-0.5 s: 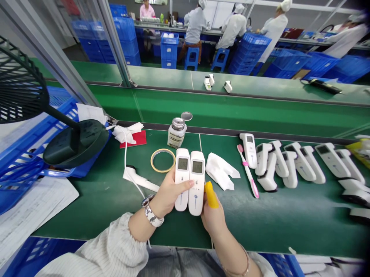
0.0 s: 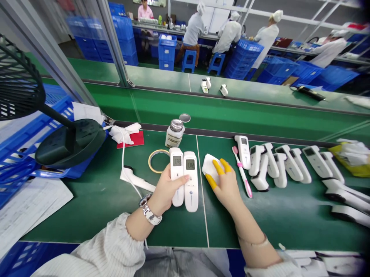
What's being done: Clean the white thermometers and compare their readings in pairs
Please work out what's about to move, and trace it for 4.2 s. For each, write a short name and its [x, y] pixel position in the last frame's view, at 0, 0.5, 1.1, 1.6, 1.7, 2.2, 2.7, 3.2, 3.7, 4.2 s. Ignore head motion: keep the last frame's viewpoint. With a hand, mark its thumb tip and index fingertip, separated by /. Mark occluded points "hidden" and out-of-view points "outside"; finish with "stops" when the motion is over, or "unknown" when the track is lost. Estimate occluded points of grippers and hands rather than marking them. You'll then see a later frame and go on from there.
white infrared thermometer: [177, 177] [177, 176] [177, 175] [180, 176] [179, 176] [177, 178] [186, 176] [188, 178] [187, 180] [189, 182]
white infrared thermometer: [191, 182] [187, 182] [187, 182] [190, 184] [189, 183] [191, 183] [195, 177] [197, 179] [201, 184] [203, 182]
white cleaning cloth: [210, 166] [196, 204] [198, 188] [203, 193] [201, 203] [211, 159] stops
left hand: [190, 176]/[184, 166] [189, 175]/[183, 165] [189, 175]/[184, 163] [192, 177]/[186, 163] [191, 176]/[185, 164] [187, 170]/[186, 164] [191, 177]/[188, 160] [195, 180]/[194, 166] [194, 178]/[190, 164] [192, 178]/[190, 160]
right hand: [209, 176]/[211, 164] [200, 204]/[189, 198] [201, 195]/[191, 185] [204, 194]/[195, 186] [203, 203]/[194, 202] [199, 182]/[193, 173] [197, 187]/[197, 174] [197, 185]/[195, 172] [197, 185]/[195, 174] [204, 181]/[201, 168]

